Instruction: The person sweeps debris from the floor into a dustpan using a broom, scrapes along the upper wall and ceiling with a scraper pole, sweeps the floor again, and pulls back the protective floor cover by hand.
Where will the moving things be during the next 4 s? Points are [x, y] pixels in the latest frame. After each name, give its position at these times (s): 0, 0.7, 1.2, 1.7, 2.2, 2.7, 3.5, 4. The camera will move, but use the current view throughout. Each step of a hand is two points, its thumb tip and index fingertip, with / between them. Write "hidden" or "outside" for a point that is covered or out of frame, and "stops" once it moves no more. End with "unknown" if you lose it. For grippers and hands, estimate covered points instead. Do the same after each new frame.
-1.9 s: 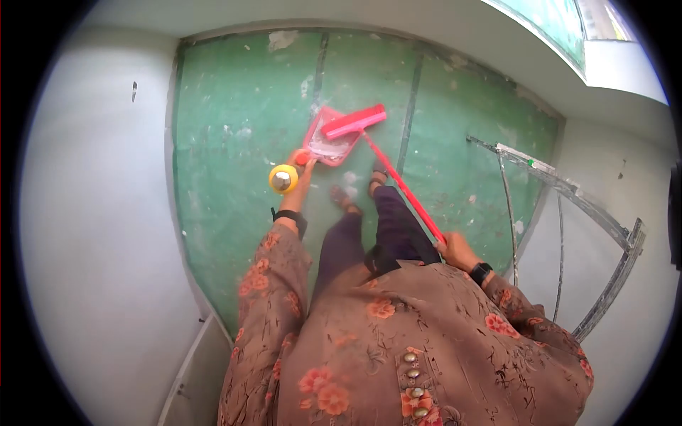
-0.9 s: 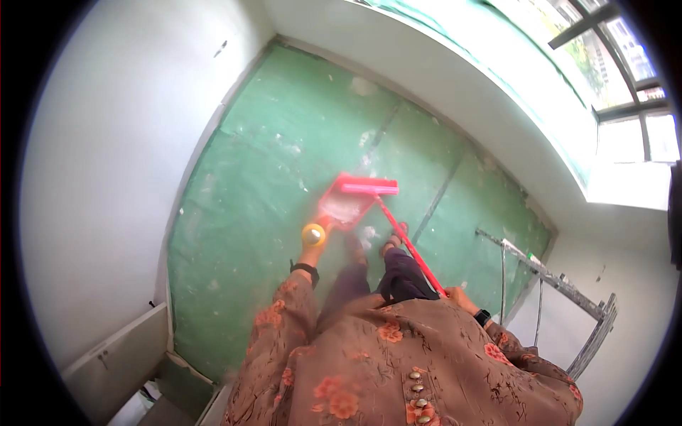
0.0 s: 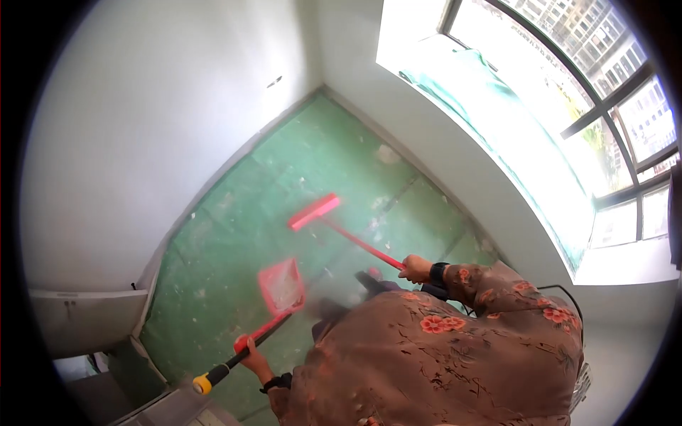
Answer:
red broom: [350, 236] [221, 324] [174, 317] [127, 339] [116, 345] [100, 353] [111, 379] [116, 385]
red long-handled dustpan: [281, 290] [229, 377] [203, 382] [182, 381] [148, 378] [127, 379] [123, 388] [123, 391]
black scraper pole with yellow end: [243, 354] [237, 414] [220, 425] [199, 420] [162, 413] [138, 407] [133, 406] [130, 407]
left hand: [249, 334]/[246, 333] [233, 401]/[233, 403] [214, 413]/[213, 414] [193, 407]/[193, 409] [158, 402]/[157, 403] [134, 396]/[135, 398] [128, 396]/[129, 397] [127, 398]/[128, 400]
right hand: [401, 273]/[406, 274] [296, 290]/[303, 286] [214, 275]/[216, 271] [151, 306]/[152, 302] [133, 318]/[134, 314] [112, 331]/[112, 328] [113, 358]/[113, 356] [114, 365]/[115, 364]

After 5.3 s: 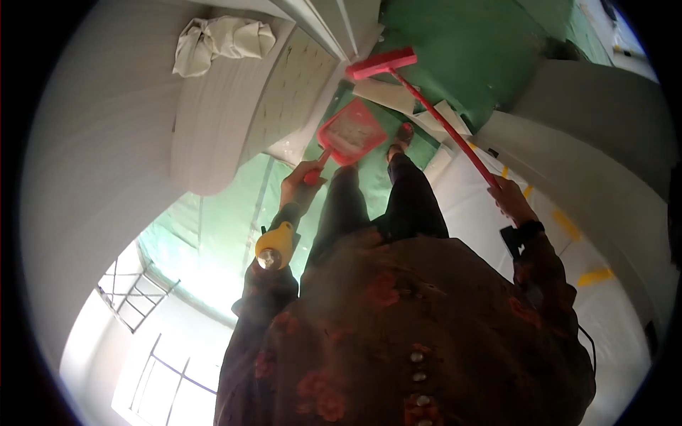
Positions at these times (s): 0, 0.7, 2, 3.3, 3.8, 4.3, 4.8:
red broom: [435, 114] [441, 115] [485, 89] stops
red long-handled dustpan: [350, 135] [340, 160] [349, 133] [377, 97] [413, 41] [461, 18] [478, 51]
black scraper pole with yellow end: [281, 226] [281, 249] [331, 223] [357, 216] [331, 179] [336, 170] [344, 180]
left hand: [324, 179]/[319, 164] [306, 221]/[300, 213] [330, 187]/[323, 179] [359, 153]/[351, 131] [355, 153]/[344, 133] [351, 152]/[346, 136] [355, 150]/[351, 140]
right hand: [491, 187]/[489, 183] [510, 177]/[516, 175] [357, 182]/[338, 162] [406, 96]/[396, 87] [479, 1]/outside outside [535, 24]/[535, 23]

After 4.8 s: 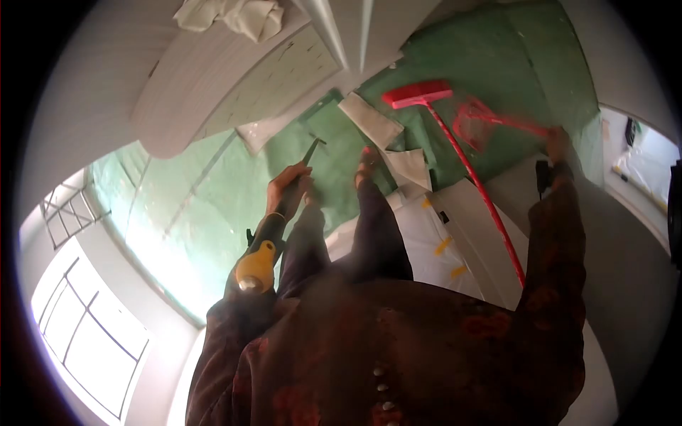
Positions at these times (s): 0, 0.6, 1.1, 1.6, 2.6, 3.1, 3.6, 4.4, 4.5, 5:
black scraper pole with yellow end: [283, 204] [259, 233] [231, 220] [252, 193] [282, 190] [272, 191] [288, 184] [293, 185] [291, 188] [280, 192]
left hand: [306, 178]/[307, 167] [274, 212]/[272, 207] [211, 265]/[209, 258] [232, 226]/[224, 215] [256, 234]/[261, 225] [250, 259]/[253, 245] [261, 240]/[269, 231] [271, 249]/[276, 234] [269, 252]/[274, 239] [261, 264]/[267, 251]
right hand: [550, 127]/[550, 126] [314, 177]/[318, 186] [254, 166]/[252, 171] [277, 136]/[275, 142] [298, 144]/[299, 150] [285, 158]/[283, 167] [304, 147]/[300, 153] [306, 150]/[304, 156] [301, 154]/[300, 159] [285, 164]/[285, 170]

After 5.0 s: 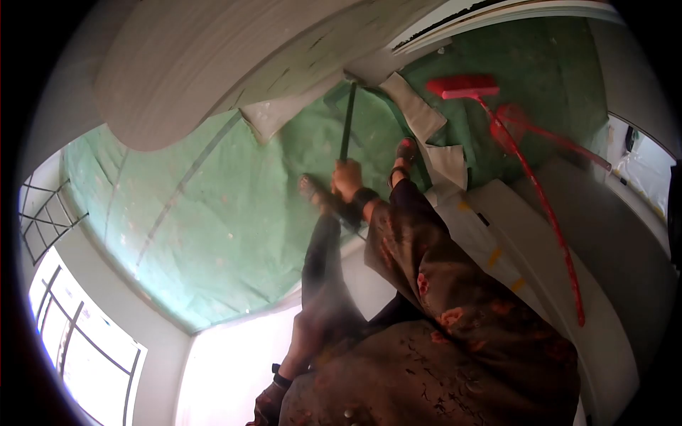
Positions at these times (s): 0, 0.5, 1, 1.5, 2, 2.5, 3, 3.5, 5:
red broom: [525, 168] [525, 168] [525, 168] [525, 168] [525, 168] [525, 168] [525, 168] [525, 168] [390, 184]
black scraper pole with yellow end: [339, 202] [321, 213] [315, 220] [296, 230] [264, 243] [277, 276] [302, 249] [317, 249] [297, 292]
green protective floor cover: [208, 208] [208, 208] [208, 208] [208, 208] [208, 208] [193, 211] [204, 210] [206, 218] [189, 224]
left hand: [327, 311]/[329, 290] [315, 321]/[317, 305] [310, 326]/[315, 309] [296, 336]/[303, 322] [273, 338]/[280, 323] [283, 372]/[290, 360] [293, 373]/[292, 358] [295, 370]/[294, 357] [288, 373]/[290, 361]
right hand: [334, 159]/[334, 167] [315, 173]/[316, 183] [311, 176]/[312, 188] [290, 188]/[290, 195] [255, 201]/[261, 204] [274, 242]/[279, 245] [303, 229]/[305, 232] [329, 224]/[332, 233] [467, 231]/[469, 227]

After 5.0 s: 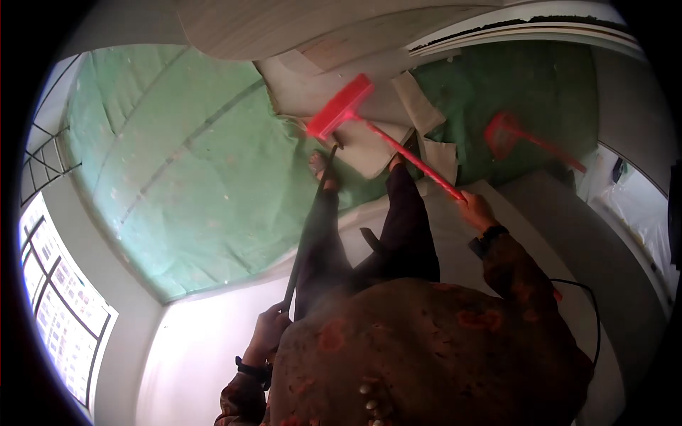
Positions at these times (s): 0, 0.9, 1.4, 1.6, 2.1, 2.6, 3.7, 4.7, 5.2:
red broom: [400, 148] [424, 118] [429, 120] [415, 134] [451, 144] [371, 132] [376, 142] [452, 161] [463, 204]
black scraper pole with yellow end: [307, 229] [317, 225] [320, 221] [322, 220] [325, 221] [321, 224] [309, 233] [324, 228] [277, 261]
green protective floor cover: [197, 170] [214, 163] [220, 157] [224, 155] [223, 158] [217, 168] [193, 178] [185, 136] [185, 136]
left hand: [286, 312]/[287, 302] [296, 314]/[297, 304] [299, 314]/[300, 304] [300, 314]/[301, 303] [305, 311]/[304, 300] [304, 314]/[303, 304] [296, 315]/[297, 304] [298, 339]/[300, 327] [251, 351]/[255, 338]
right hand: [459, 197]/[460, 196] [457, 164]/[460, 169] [454, 171]/[456, 175] [452, 183]/[456, 186] [486, 201]/[488, 203] [395, 188]/[400, 187] [415, 188]/[420, 186] [476, 222]/[473, 226] [463, 255]/[459, 260]

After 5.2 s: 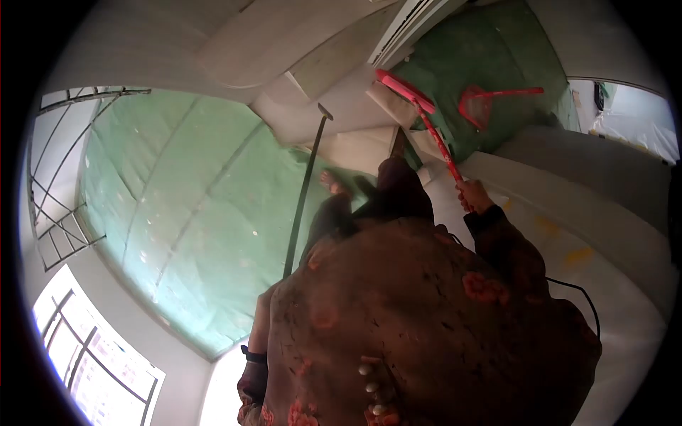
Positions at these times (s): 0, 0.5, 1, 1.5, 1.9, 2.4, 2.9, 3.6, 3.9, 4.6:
red broom: [434, 133] [431, 147] [440, 144] [463, 98] [476, 68] [480, 82] [482, 82] [507, 52] [531, 42] [556, 83]
black scraper pole with yellow end: [302, 198] [308, 196] [314, 194] [375, 138] [417, 96] [418, 87] [422, 78] [425, 63] [439, 64] [469, 59]
right hand: [459, 180]/[458, 188] [453, 202]/[454, 210] [457, 189]/[457, 198] [476, 143]/[475, 148] [478, 97]/[478, 101] [490, 113]/[489, 116] [495, 118]/[493, 122] [523, 87]/[521, 89] [555, 74]/[555, 77] [568, 92]/[567, 94]

